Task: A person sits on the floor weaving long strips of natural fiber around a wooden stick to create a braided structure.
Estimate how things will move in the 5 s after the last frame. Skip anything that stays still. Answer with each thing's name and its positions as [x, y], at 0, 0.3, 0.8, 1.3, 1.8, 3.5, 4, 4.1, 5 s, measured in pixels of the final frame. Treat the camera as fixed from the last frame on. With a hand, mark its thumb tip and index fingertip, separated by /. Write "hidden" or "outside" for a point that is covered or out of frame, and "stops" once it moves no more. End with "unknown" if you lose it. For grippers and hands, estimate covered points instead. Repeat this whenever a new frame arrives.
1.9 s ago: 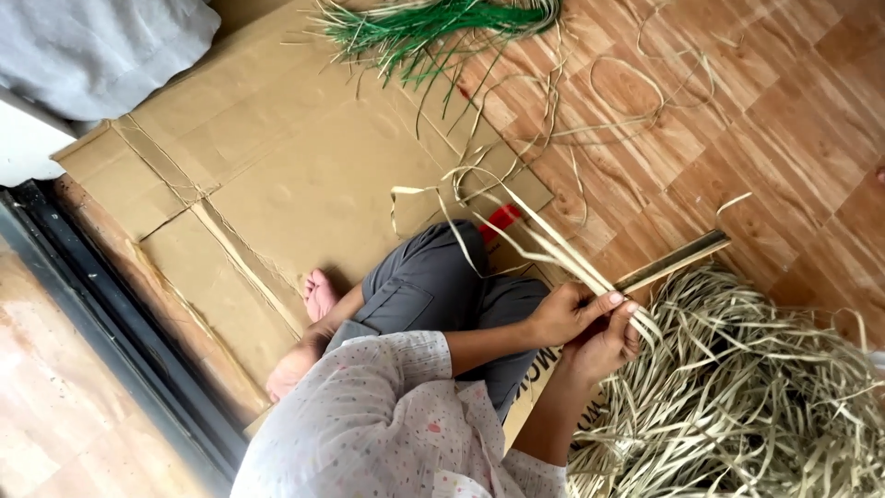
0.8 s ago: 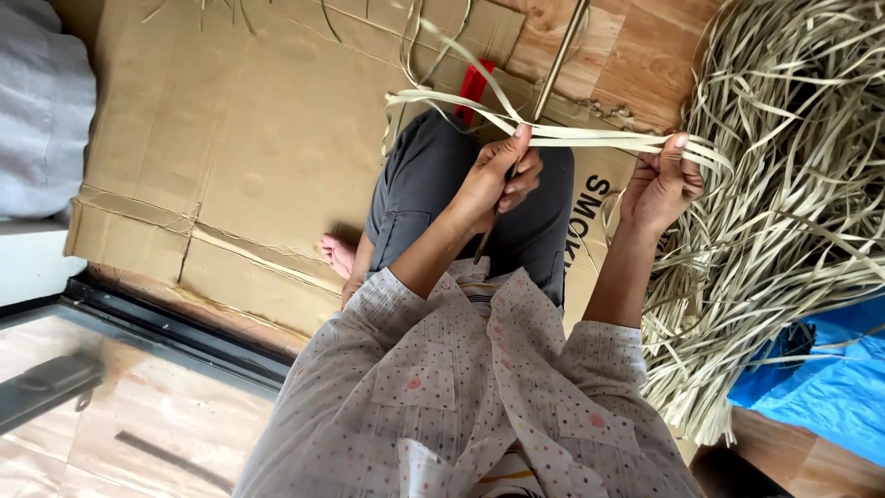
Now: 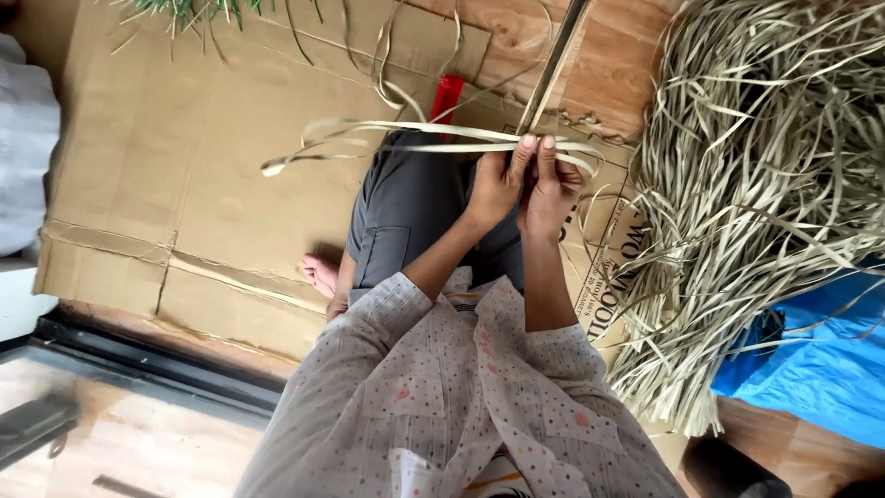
flat bamboo stick: [536, 111] [546, 125] [542, 127] [558, 155] [540, 138] [553, 177] [505, 130] stops
small bunch of pale fiber strips: [505, 141] [511, 145] [556, 164] [554, 170] [559, 172] [520, 177] [500, 146] [495, 149] [480, 152]
left hand: [541, 148]/[532, 168] [542, 151]/[524, 184] [522, 147]/[517, 195] [557, 190]/[537, 200] [526, 153]/[511, 205] [539, 201]/[516, 222] [522, 177]/[486, 183] [516, 172]/[487, 184] [502, 167]/[497, 176]
right hand: [551, 142]/[538, 169] [553, 152]/[545, 156] [611, 164]/[614, 165] [608, 181]/[607, 183] [646, 185]/[645, 186] [593, 154]/[574, 132] [561, 137]/[549, 156] [537, 143]/[529, 158] [519, 159]/[519, 144]

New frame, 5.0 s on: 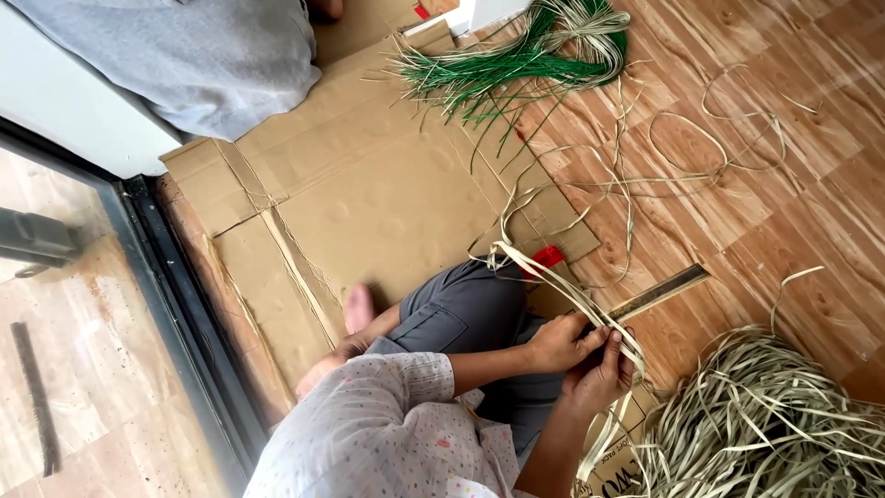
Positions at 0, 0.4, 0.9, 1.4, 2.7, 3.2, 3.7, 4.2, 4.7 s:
flat bamboo stick: [622, 313] [625, 312] [640, 316] [649, 347] [643, 324] [636, 322] [624, 311] [643, 333] [631, 355]
small bunch of pale fiber strips: [592, 310] [592, 308] [607, 313] [604, 336] [629, 338] [613, 307] [631, 326] [625, 329] [596, 333]
left hand: [602, 333]/[587, 335] [604, 336]/[596, 333] [624, 338]/[602, 344] [634, 358]/[601, 364] [632, 351]/[609, 353] [629, 332]/[589, 332] [626, 343]/[602, 337] [628, 356]/[602, 345] [617, 360]/[584, 378]
right hand: [620, 338]/[628, 329] [623, 339]/[621, 334] [636, 344]/[630, 346] [632, 359]/[631, 358] [650, 356]/[651, 352] [615, 352]/[636, 356] [619, 354]/[617, 355] [613, 355]/[601, 356] [613, 363]/[600, 374]

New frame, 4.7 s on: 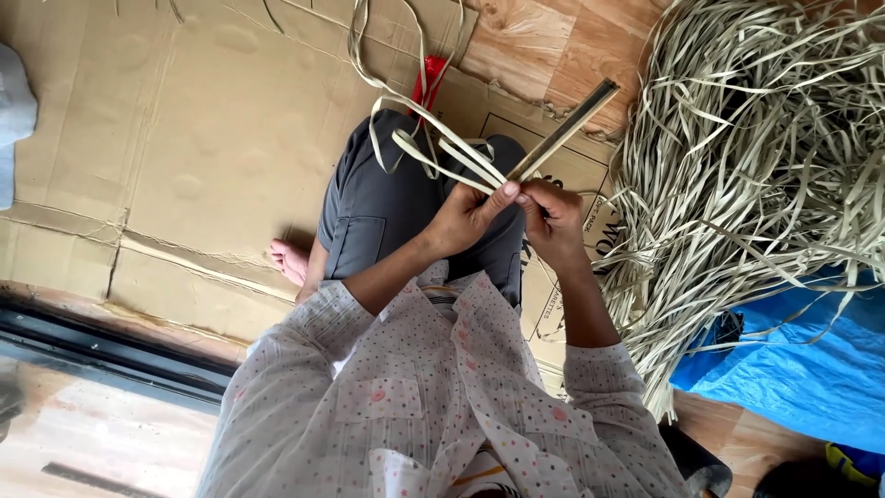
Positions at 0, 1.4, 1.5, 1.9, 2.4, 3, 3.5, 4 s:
flat bamboo stick: [528, 166] [513, 165] [521, 169] [512, 185] [492, 189] [494, 164] [514, 197] [496, 182]
small bunch of pale fiber strips: [484, 169] [484, 169] [487, 173] [475, 189] [491, 205] [491, 189] [469, 201] [501, 218]
left hand: [517, 184]/[502, 221] [519, 186]/[502, 210] [514, 193]/[500, 213] [497, 201]/[484, 243] [476, 201]/[460, 248] [488, 199]/[463, 209] [503, 213]/[500, 241] [477, 193]/[460, 241]
right hand: [519, 185]/[515, 205] [507, 186]/[501, 195] [508, 194]/[502, 201] [509, 207]/[505, 228] [523, 212]/[523, 238] [519, 199]/[512, 217] [503, 216]/[501, 243] [565, 222]/[556, 241]

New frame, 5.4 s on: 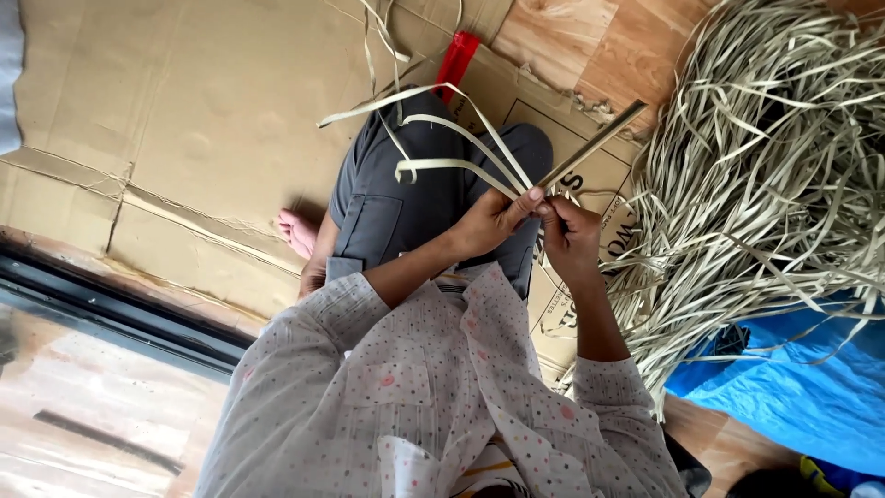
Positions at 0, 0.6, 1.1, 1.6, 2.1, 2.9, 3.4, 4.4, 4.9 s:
flat bamboo stick: [550, 178] [536, 175] [504, 129] [535, 184] [524, 134] [533, 148] [558, 192] [552, 188] [550, 172]
small bunch of pale fiber strips: [509, 177] [532, 205] [526, 181] [502, 180] [532, 179] [529, 187] [522, 186] [540, 220] [543, 214]
left hand: [539, 191]/[522, 233] [521, 175]/[499, 222] [488, 133]/[471, 184] [534, 198]/[502, 227] [522, 154]/[497, 192] [535, 165]/[492, 193] [555, 205]/[520, 231] [533, 191]/[500, 232] [532, 174]/[498, 218]
right hand: [544, 200]/[534, 217] [577, 213]/[564, 227] [603, 221]/[590, 237] [533, 217]/[527, 227] [558, 222]/[551, 236] [564, 233]/[555, 243] [559, 233]/[549, 245] [576, 267]/[568, 269] [591, 279]/[582, 279]

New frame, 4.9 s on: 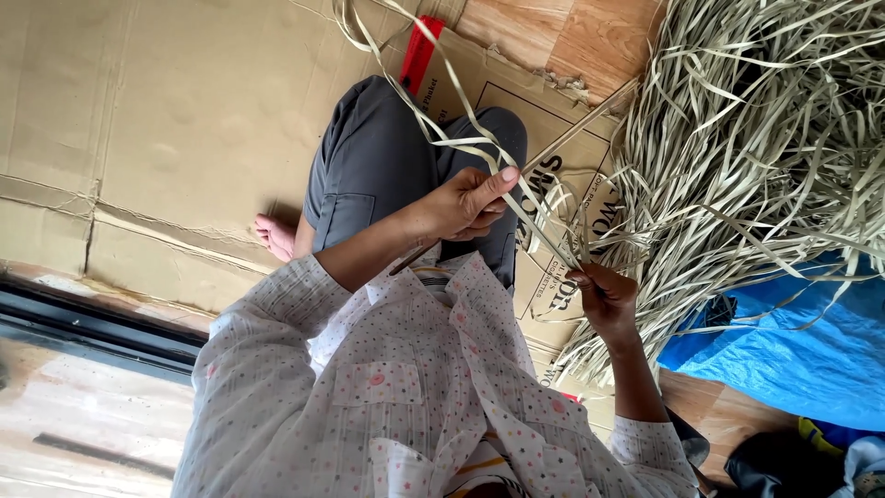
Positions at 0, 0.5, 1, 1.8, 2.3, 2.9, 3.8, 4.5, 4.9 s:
flat bamboo stick: [528, 167] [505, 137] [512, 119] [468, 91] [514, 162] [526, 193] [483, 79] [512, 172] [511, 172]
small bunch of pale fiber strips: [526, 210] [517, 189] [518, 181] [483, 154] [478, 167] [498, 195] [497, 157] [488, 180] [481, 173]
left hand: [510, 170]/[479, 216] [489, 141]/[465, 188] [500, 131]/[468, 178] [466, 95]/[436, 150] [511, 186]/[474, 218] [509, 202]/[476, 243] [471, 124]/[467, 136] [501, 194]/[477, 209] [496, 203]/[486, 206]
right hand: [578, 273]/[570, 273] [591, 276]/[581, 278] [558, 289]/[571, 250] [535, 197]/[504, 221] [502, 193]/[495, 212] [546, 224]/[540, 234] [536, 234]/[533, 244] [497, 212]/[502, 223] [502, 205]/[490, 208]

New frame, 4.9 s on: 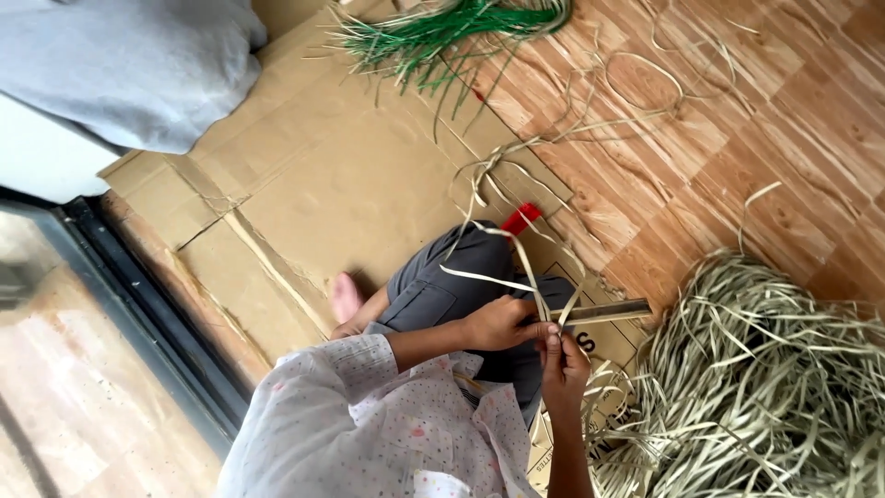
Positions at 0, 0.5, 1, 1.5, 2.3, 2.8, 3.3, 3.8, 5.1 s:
flat bamboo stick: [570, 315] [566, 317] [564, 307] [586, 313] [569, 222] [587, 309] [567, 257] [562, 318] [581, 269]
small bunch of pale fiber strips: [545, 304] [553, 307] [554, 304] [554, 303] [584, 288] [557, 296] [572, 304] [558, 306] [565, 318]
left hand: [549, 332]/[536, 331] [547, 328]/[514, 348] [550, 332]/[538, 328] [569, 315]/[533, 341] [557, 246]/[542, 260] [572, 312]/[543, 334] [554, 257]/[525, 279] [569, 329]/[534, 335] [576, 266]/[538, 279]
right hand: [550, 336]/[538, 334] [575, 352]/[564, 359] [561, 333]/[550, 336] [579, 341]/[567, 361] [594, 338]/[578, 350] [569, 325]/[555, 341] [598, 374]/[582, 389] [579, 339]/[562, 348] [599, 423]/[583, 434]

